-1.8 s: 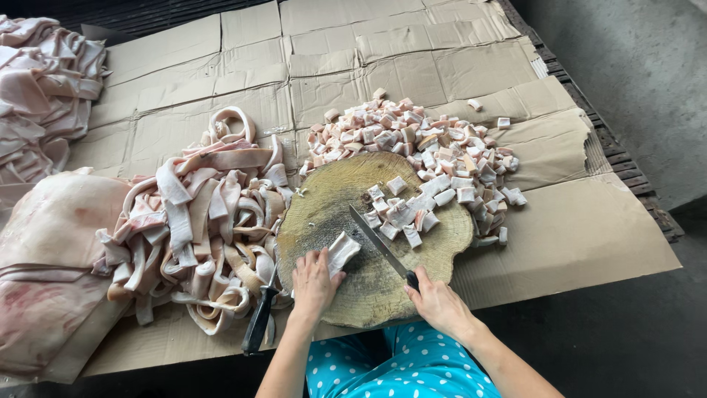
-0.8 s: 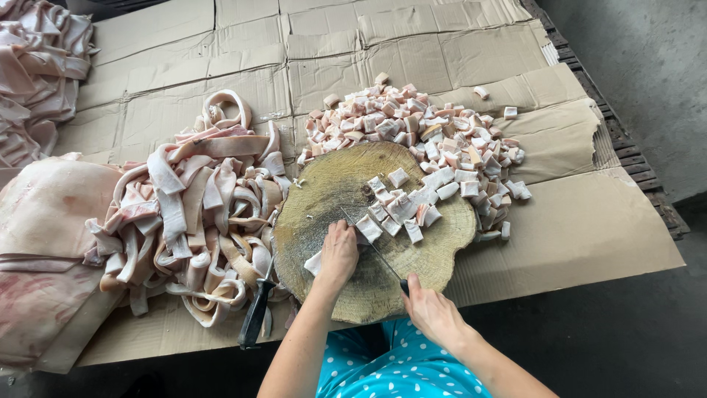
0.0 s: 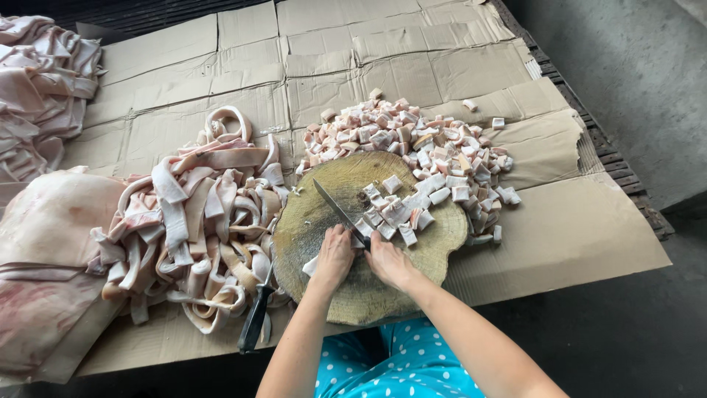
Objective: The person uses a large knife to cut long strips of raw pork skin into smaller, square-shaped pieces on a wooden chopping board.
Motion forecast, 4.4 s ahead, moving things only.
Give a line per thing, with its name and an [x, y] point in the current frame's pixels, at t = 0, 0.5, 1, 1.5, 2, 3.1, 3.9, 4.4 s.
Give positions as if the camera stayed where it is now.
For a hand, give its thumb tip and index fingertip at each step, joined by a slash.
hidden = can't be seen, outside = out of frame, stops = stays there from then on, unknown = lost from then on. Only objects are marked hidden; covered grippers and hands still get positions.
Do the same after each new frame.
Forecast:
large black-handled knife: [348, 222] [369, 249] [400, 277] [385, 271] [392, 239] [358, 226] [370, 252] [382, 253]
white pork skin strip: [334, 250] [332, 253] [327, 256] [324, 256] [325, 258] [326, 257] [326, 266] [343, 243]
left hand: [350, 251]/[351, 232] [354, 249]/[347, 236] [347, 252]/[339, 233] [341, 259]/[340, 238] [352, 243]/[345, 212] [348, 236]/[352, 226] [337, 287]/[314, 252] [360, 254]/[341, 224]
right hand: [366, 252]/[377, 240] [395, 288]/[402, 269] [425, 313]/[435, 298] [410, 305]/[417, 285] [405, 279]/[415, 277] [375, 253]/[386, 241] [391, 281]/[401, 271] [402, 288]/[415, 280]

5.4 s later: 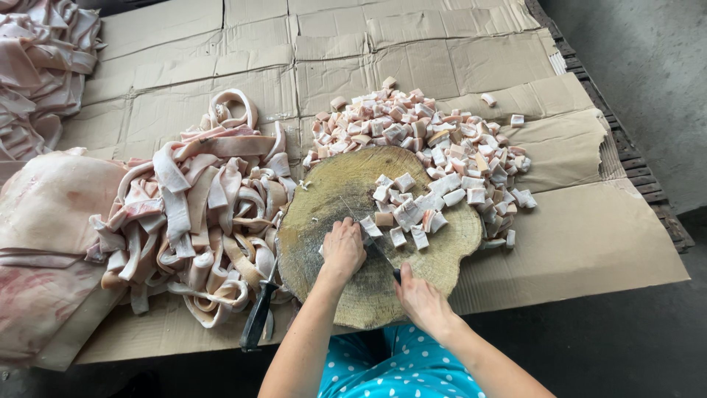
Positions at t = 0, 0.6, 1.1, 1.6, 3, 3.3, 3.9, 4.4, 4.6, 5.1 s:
large black-handled knife: [376, 248] [361, 210] [380, 248] [386, 277] [389, 242] [395, 250] [388, 267] [365, 233] [350, 215] [384, 255]
white pork skin strip: [346, 240] [349, 240] [348, 240] [343, 243] [342, 251] [350, 246] [339, 251] [344, 256] [344, 256] [337, 248]
left hand: [356, 242]/[355, 234] [362, 248]/[360, 223] [361, 259]/[345, 225] [356, 257]/[343, 229] [348, 245]/[338, 216] [359, 240]/[358, 221] [347, 236]/[349, 230] [349, 239]/[354, 230] [351, 241]/[354, 230] [355, 233]/[348, 223]
right hand: [396, 283]/[407, 267] [377, 241]/[388, 231] [400, 286]/[412, 275] [402, 313]/[415, 294] [401, 283]/[412, 274] [411, 288]/[422, 276] [405, 304]/[418, 284] [382, 266]/[393, 253] [370, 250]/[381, 237] [403, 290]/[415, 276]

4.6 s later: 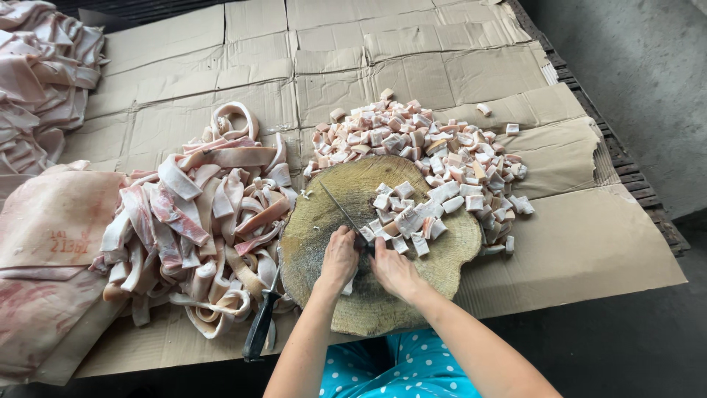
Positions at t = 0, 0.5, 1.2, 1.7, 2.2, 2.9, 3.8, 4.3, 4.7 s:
large black-handled knife: [351, 223] [386, 263] [371, 239] [390, 248] [394, 260] [382, 294] [328, 233] [374, 242] [397, 250]
white pork skin strip: [346, 264] [339, 257] [345, 259] [337, 276] [349, 267] [349, 260] [334, 256] [343, 286] [343, 286]
left hand: [352, 249]/[355, 238] [356, 241]/[349, 232] [358, 245]/[351, 239] [328, 241]/[322, 217] [358, 284]/[331, 250] [352, 271]/[340, 253] [344, 270]/[337, 254] [325, 258]/[336, 232] [341, 243]/[357, 226]
right hand: [371, 258]/[382, 245] [406, 297]/[417, 283] [390, 276]/[400, 265] [408, 293]/[419, 281] [412, 297]/[423, 285] [402, 332]/[413, 308] [351, 267]/[362, 256] [383, 279]/[391, 270] [411, 293]/[418, 290]

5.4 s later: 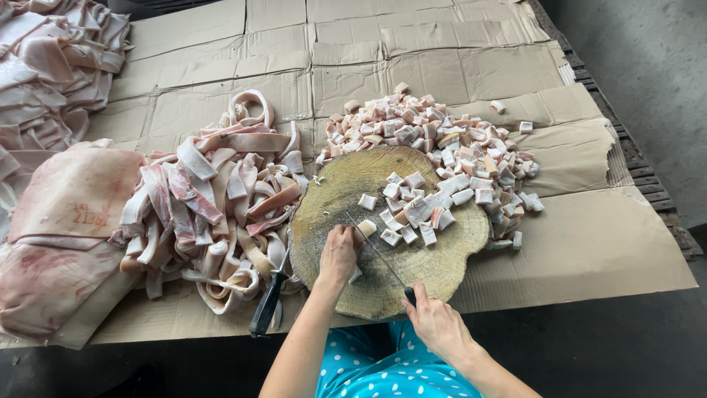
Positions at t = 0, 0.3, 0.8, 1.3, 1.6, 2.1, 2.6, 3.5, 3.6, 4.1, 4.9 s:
large black-handled knife: [388, 266] [384, 262] [362, 233] [396, 223] [410, 226] [393, 254] [387, 273] [381, 231] [396, 231] [481, 226] [458, 179]
white pork skin strip: [351, 272] [351, 272] [351, 272] [351, 272] [351, 272] [357, 245] [360, 238] hidden hidden hidden hidden
bunch of pork skin squares: [416, 208] [416, 208] [416, 208] [416, 208] [416, 208] [416, 208] [416, 208] [416, 208] [416, 208] [426, 200] [445, 146]
left hand: [355, 242]/[351, 230] [348, 239]/[352, 236] [351, 240]/[352, 234] [358, 219]/[355, 201] [347, 248]/[325, 231] [354, 258]/[346, 235] [351, 249]/[351, 241] [358, 243]/[350, 231] [363, 235]/[353, 220] [428, 249]/[387, 197] [427, 170]/[419, 126]
right hand: [405, 303]/[418, 291] [403, 302]/[415, 284] [382, 271]/[392, 261] [409, 262]/[421, 259] [420, 267]/[432, 263] [409, 293]/[420, 281] [405, 312]/[416, 289] [398, 266]/[408, 259] [413, 266]/[423, 258] [473, 265]/[484, 265] [448, 199]/[460, 194]

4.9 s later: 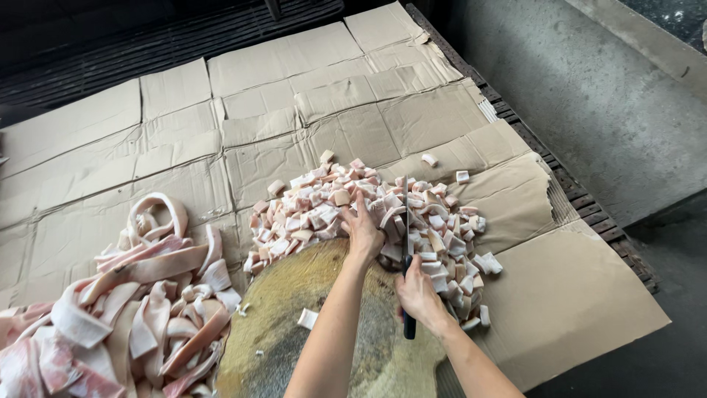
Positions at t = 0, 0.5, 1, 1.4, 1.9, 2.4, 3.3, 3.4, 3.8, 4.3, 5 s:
large black-handled knife: [407, 249] [389, 210] [381, 219] [392, 199] [386, 219] [387, 281] [382, 329] [386, 325] [371, 332] [370, 349] [335, 304]
pink pork skin strip: [196, 344] [196, 344] [196, 344] [196, 344] [196, 344] [255, 260] [330, 347] [330, 342] [323, 330] [322, 327] [318, 327]
left hand: [375, 236]/[356, 192] [350, 226]/[340, 197] [337, 252]/[332, 244] [375, 184]/[371, 170] [362, 198]/[364, 191] [254, 267]/[245, 252] [335, 350]/[322, 315] [338, 350]/[320, 318] [340, 322]/[330, 306] [326, 315]/[328, 311] [328, 322]/[332, 312]
right hand: [400, 274]/[412, 263] [385, 235]/[392, 226] [379, 235]/[389, 223] [395, 219]/[405, 212] [387, 241]/[395, 232] [398, 319]/[403, 293] [396, 369]/[405, 348] [397, 365]/[407, 345] [396, 378]/[402, 353] [400, 397]/[404, 366] [362, 342]/[370, 320]

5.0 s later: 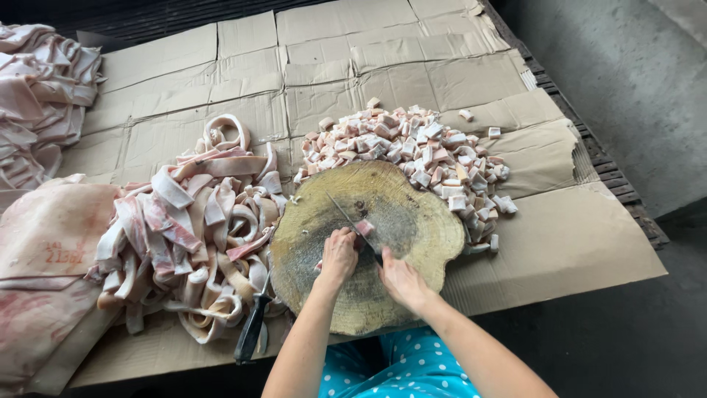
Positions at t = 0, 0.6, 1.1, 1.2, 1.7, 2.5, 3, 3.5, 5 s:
large black-handled knife: [360, 234] [369, 260] [369, 262] [361, 255] [343, 228] [381, 282] [330, 239] [353, 249] [329, 251]
pink pork skin strip: [344, 248] [336, 253] [335, 249] [334, 250] [332, 247] [333, 253] [321, 252] [323, 255] [312, 255]
left hand: [352, 249]/[356, 242] [342, 255]/[338, 240] [336, 247]/[341, 242] [337, 248]/[342, 242] [344, 251]/[345, 244] [337, 259]/[334, 246] [325, 262]/[329, 247] [317, 270]/[304, 242] [315, 254]/[310, 248]
right hand: [379, 268]/[388, 253] [393, 297]/[400, 283] [392, 301]/[400, 281] [384, 291]/[392, 275] [363, 261]/[372, 248] [404, 317]/[410, 305] [360, 276]/[367, 261] [373, 286]/[382, 272] [351, 283]/[361, 273]

